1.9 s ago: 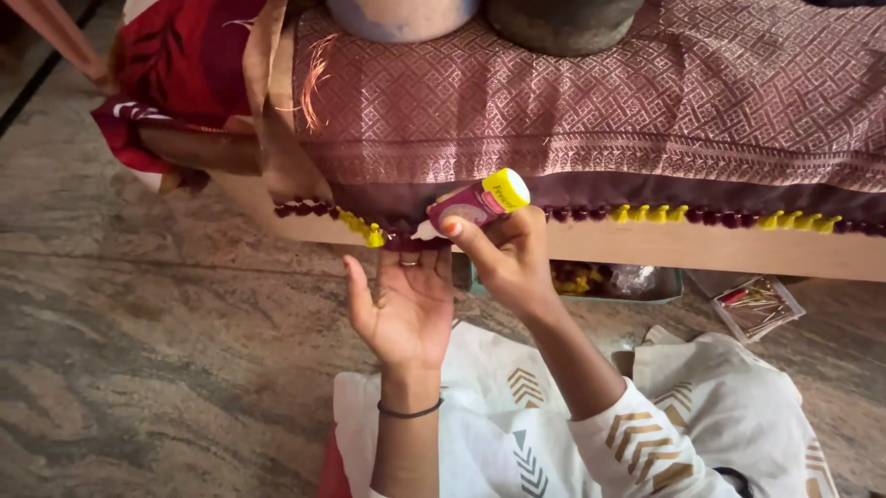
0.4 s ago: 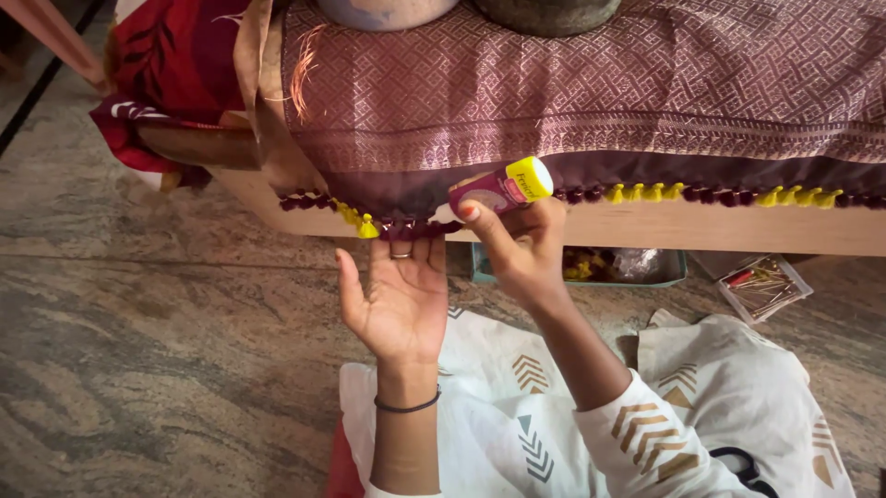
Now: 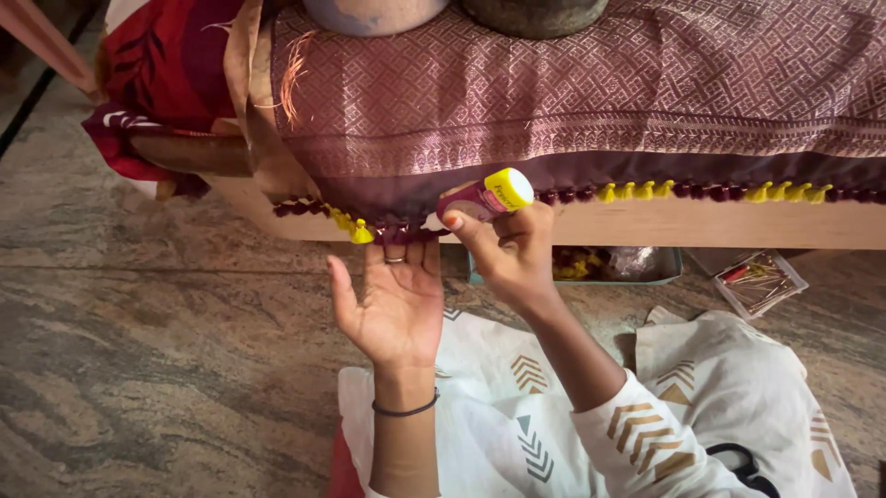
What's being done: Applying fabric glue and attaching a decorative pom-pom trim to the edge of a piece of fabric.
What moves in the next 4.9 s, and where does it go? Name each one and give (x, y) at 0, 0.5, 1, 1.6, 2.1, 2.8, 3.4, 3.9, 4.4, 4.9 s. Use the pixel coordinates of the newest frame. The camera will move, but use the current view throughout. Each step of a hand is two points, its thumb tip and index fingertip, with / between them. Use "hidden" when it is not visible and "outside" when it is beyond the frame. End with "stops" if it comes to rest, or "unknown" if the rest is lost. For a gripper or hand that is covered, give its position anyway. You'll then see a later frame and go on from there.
purple and yellow glue bottle: (485, 198) (508, 194) (517, 199) (549, 187) (535, 194) (559, 193) (568, 194) (586, 192) (594, 195) (600, 196)
left hand: (324, 260)/(377, 212) (326, 258)/(375, 212) (343, 251)/(382, 217) (451, 238)/(442, 213) (453, 242)/(452, 223) (426, 244)/(447, 204) (416, 235)/(454, 191) (420, 238)/(455, 200) (416, 240)/(452, 208) (427, 244)/(456, 222)
right hand: (450, 216)/(451, 211) (474, 208)/(475, 200) (482, 209)/(487, 194) (515, 202)/(509, 195) (498, 212)/(498, 204) (523, 206)/(525, 200) (533, 206)/(532, 201) (550, 200)/(553, 195) (557, 202)/(560, 195) (565, 203)/(570, 198)

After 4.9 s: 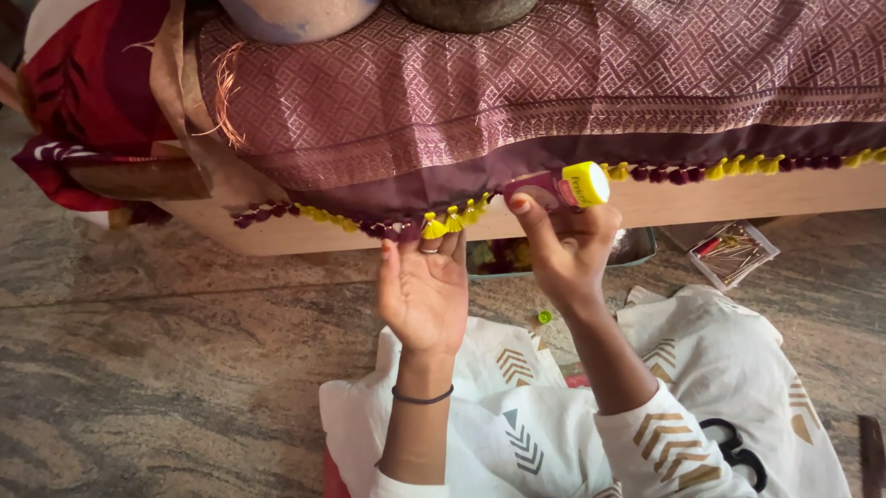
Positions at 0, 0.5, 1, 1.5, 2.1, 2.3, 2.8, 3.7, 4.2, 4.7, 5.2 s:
purple and yellow glue bottle: (554, 188) (573, 184) (555, 188) (578, 187) (591, 191) (587, 191) (615, 186) (631, 190) (634, 195) (613, 195) (630, 196)
left hand: (389, 251)/(416, 226) (429, 233)/(480, 206) (433, 238)/(473, 207) (425, 235)/(480, 204) stops
right hand: (521, 198)/(525, 193) (539, 195)/(539, 192) (520, 200)/(521, 190) (544, 196)/(542, 185) (557, 197)/(555, 188) (554, 198)/(554, 191) (578, 189)/(573, 183) (596, 193)/(601, 182) (598, 197)/(606, 183) (578, 197)/(593, 176) (594, 197)/(605, 189)

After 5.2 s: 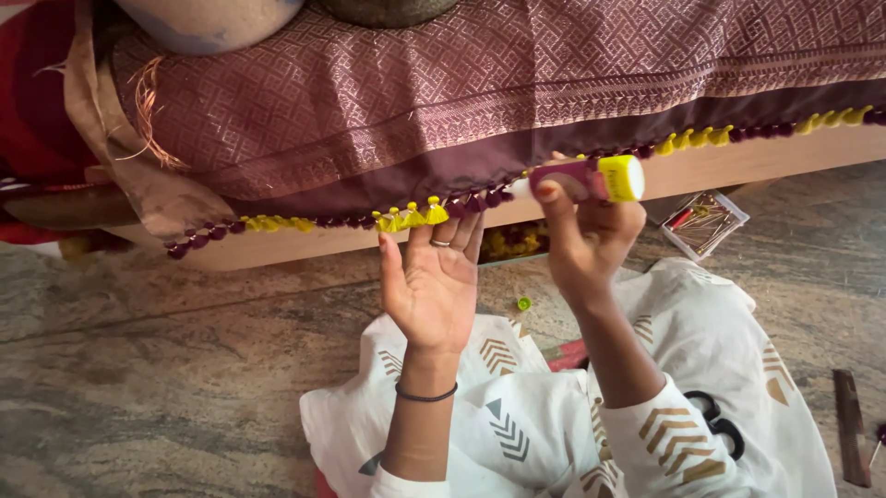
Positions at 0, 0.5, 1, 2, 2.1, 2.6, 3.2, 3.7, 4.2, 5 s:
purple and yellow glue bottle: (584, 180) (644, 146) (642, 140) (611, 144) (611, 146) (598, 162) (691, 167) (682, 197) (731, 325) (759, 342)
black-handled scissors: (710, 423) (710, 423) (710, 423) (710, 423) (710, 423) (710, 423) (710, 423) (710, 423) (710, 423) (734, 445)
left hand: (380, 239)/(439, 202) (439, 187)/(459, 174) (436, 191)/(481, 166) (468, 203)/(489, 183) (468, 206)/(487, 187) (478, 210)/(496, 189) (501, 204)/(514, 193) (508, 209)/(514, 201) (431, 193)/(480, 173) (422, 222)/(510, 167)
right hand: (550, 184)/(560, 175) (606, 157)/(610, 146) (581, 161)/(581, 129) (542, 160)/(542, 150) (539, 164)/(539, 155) (528, 177)/(531, 170) (629, 166)/(626, 156) (618, 208)/(607, 204) (688, 351)/(728, 360) (691, 466)/(668, 443)

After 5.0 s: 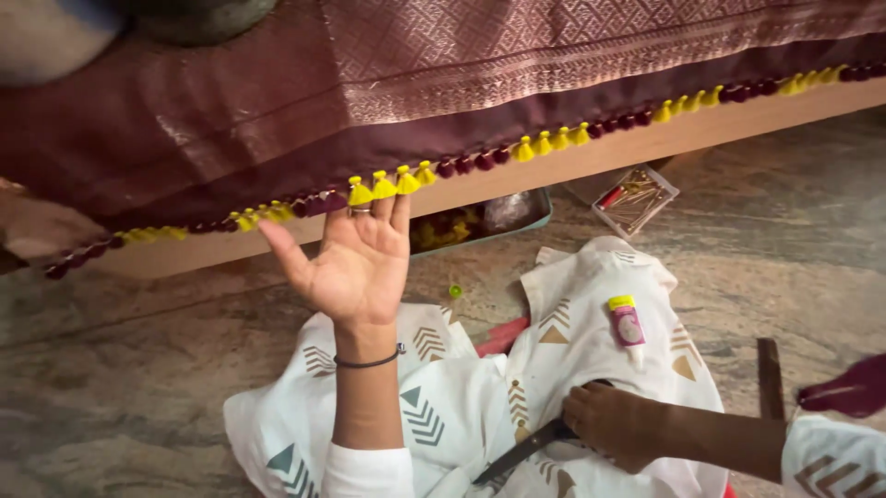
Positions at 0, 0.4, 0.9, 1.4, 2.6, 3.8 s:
black-handled scissors: (554, 430) (578, 420) (635, 233) (603, 186) (591, 178) (583, 173)
left hand: (257, 228)/(340, 167) (265, 222)/(346, 173) (277, 213)/(359, 168) (274, 214)/(359, 168) (280, 211)/(362, 168) (284, 212)/(365, 168)
right hand: (602, 443)/(582, 423) (640, 426)/(620, 410) (669, 279)/(665, 259) (639, 242)/(639, 200) (624, 224)/(650, 191) (629, 215)/(647, 189)

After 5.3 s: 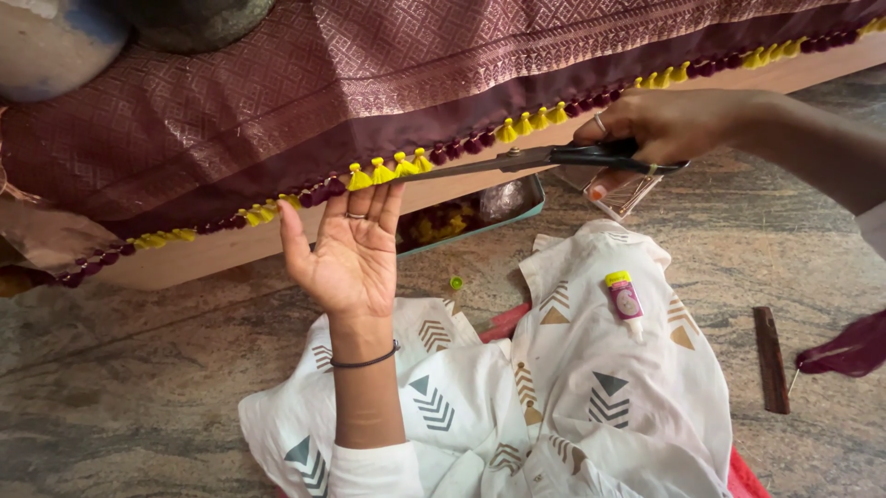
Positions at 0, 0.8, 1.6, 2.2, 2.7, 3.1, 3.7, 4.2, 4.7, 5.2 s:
purple and yellow glue bottle: (626, 300) (626, 300) (604, 301) (587, 284) (446, 168) (420, 151) (420, 153) (438, 150) (444, 154) (465, 151)
black-handled scissors: (554, 155) (609, 397) (558, 464) stops
left hand: (276, 206)/(354, 163) (264, 196)/(339, 147) (258, 215)/(330, 154) (279, 216)/(331, 167) (320, 214)/(330, 194) (349, 212)/(373, 197) (352, 211)/(378, 199) (346, 210)/(369, 194) stops
right hand: (597, 195)/(609, 171) (647, 437)/(637, 412) (577, 344)/(601, 321) (563, 317)/(564, 291) (434, 189)/(433, 151) (411, 170)/(405, 160) (405, 173)/(400, 164) (422, 169)/(417, 156) (426, 174)/(424, 164) (446, 168)/(446, 155)

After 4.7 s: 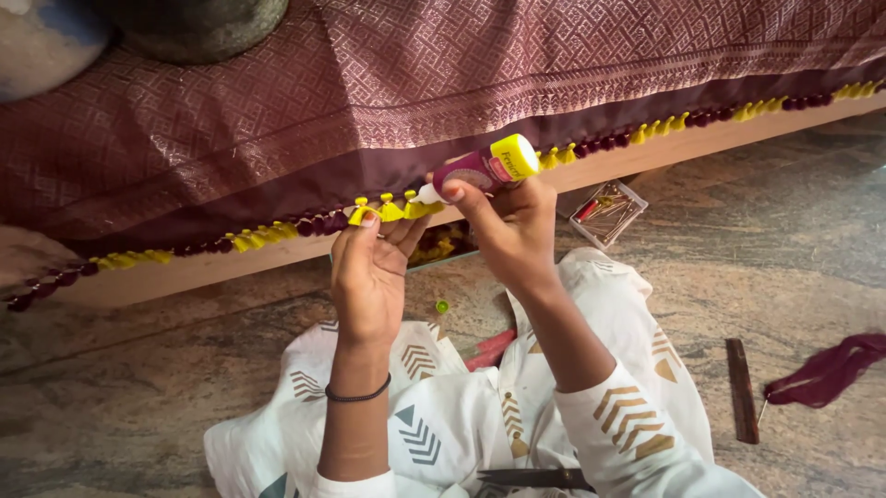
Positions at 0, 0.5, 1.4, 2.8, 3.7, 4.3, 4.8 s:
purple and yellow glue bottle: (482, 170) (500, 168) (536, 166) (577, 172) (593, 167) (605, 176) (601, 179)
left hand: (366, 219)/(393, 206) (363, 223)/(387, 206) (368, 209)/(428, 185) (368, 209)/(438, 186) (394, 206)/(460, 196) stops
right hand: (452, 188)/(448, 178) (472, 183)/(471, 170) (508, 176)/(506, 168) (548, 177)/(553, 167) (563, 170)/(568, 159) (574, 175)/(579, 163) (574, 178)/(580, 166)

